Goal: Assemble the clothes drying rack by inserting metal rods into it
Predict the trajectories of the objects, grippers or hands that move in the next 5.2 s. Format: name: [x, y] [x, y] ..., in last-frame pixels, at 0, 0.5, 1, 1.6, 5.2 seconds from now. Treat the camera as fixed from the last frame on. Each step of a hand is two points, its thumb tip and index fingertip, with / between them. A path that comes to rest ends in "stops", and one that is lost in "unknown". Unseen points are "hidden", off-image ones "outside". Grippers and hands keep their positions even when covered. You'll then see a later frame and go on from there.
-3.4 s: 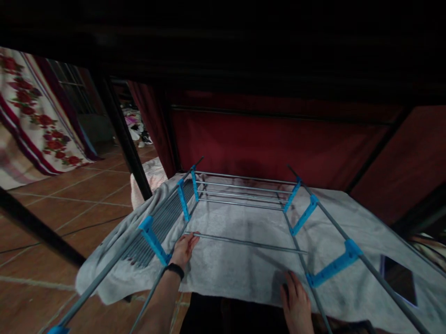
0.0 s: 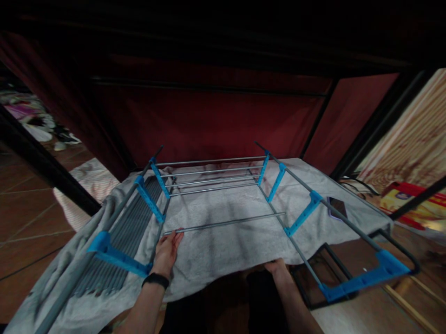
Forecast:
right hand: [271, 244]/[270, 245] [285, 253]/[288, 254] [288, 251]/[293, 251] [285, 256]/[288, 256] [279, 249]/[271, 240]

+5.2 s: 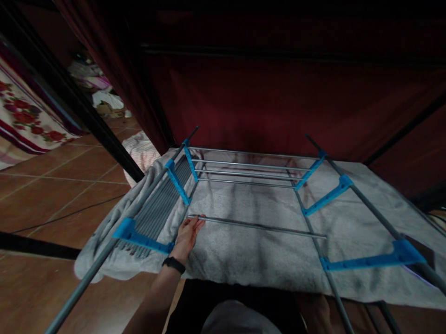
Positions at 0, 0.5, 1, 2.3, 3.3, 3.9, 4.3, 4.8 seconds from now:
silver metal rod: [255, 225] [255, 227] [250, 228] [242, 223] [244, 222] [244, 221] [250, 224] [251, 224]
left hand: [199, 218]/[194, 220] [198, 219]/[194, 219] [194, 220]/[193, 218] [202, 223]/[201, 219] [212, 219]/[208, 222] [213, 221]/[211, 219] [213, 221]/[210, 221] [201, 217]/[201, 215]

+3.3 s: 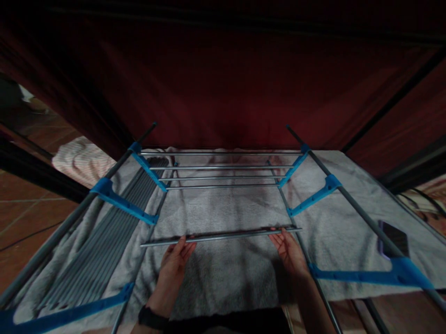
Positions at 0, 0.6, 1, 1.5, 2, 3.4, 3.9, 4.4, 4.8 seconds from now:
silver metal rod: [224, 237] [224, 237] [232, 238] stops
left hand: [186, 239]/[180, 245] [187, 242]/[183, 241] [187, 243]/[182, 244] [171, 240]/[171, 237] [173, 239]/[173, 240] [175, 239]/[175, 239] [176, 240]/[175, 241] stops

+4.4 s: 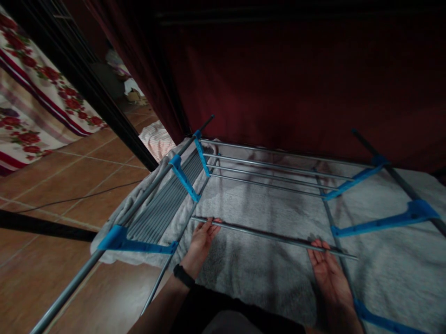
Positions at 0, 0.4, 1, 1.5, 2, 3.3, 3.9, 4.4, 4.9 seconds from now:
silver metal rod: [266, 236] [265, 236] [259, 233] [257, 234] [258, 238] [263, 244] [260, 243] [260, 243] [266, 244]
left hand: [212, 219]/[212, 220] [213, 221]/[212, 220] [204, 219]/[204, 214] [205, 220]/[205, 217] [224, 228]/[223, 224] [212, 225]/[213, 222] [204, 225]/[205, 222] [205, 225]/[205, 223] [210, 224]/[210, 222]
right hand: [326, 251]/[325, 247] [325, 251]/[325, 247] [323, 248]/[321, 246] [328, 255]/[328, 255] [329, 254]/[328, 258] [327, 260]/[326, 258] [331, 261]/[331, 259] [336, 262]/[332, 261] [339, 262]/[338, 263]

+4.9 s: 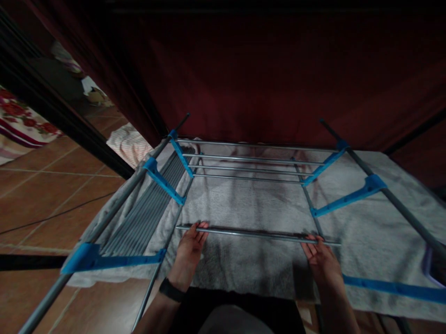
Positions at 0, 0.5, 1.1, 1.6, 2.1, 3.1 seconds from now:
silver metal rod: [254, 236] [255, 235] [255, 237] [255, 237] [252, 237] [243, 234]

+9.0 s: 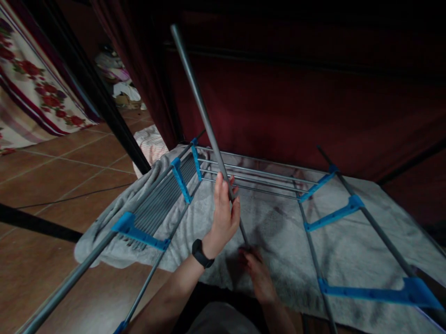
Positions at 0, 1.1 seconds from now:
silver metal rod: [220, 163] [255, 208]
left hand: [236, 202]/[224, 183] [233, 218]/[242, 210]
right hand: [246, 252]/[244, 249] [252, 245]/[250, 243]

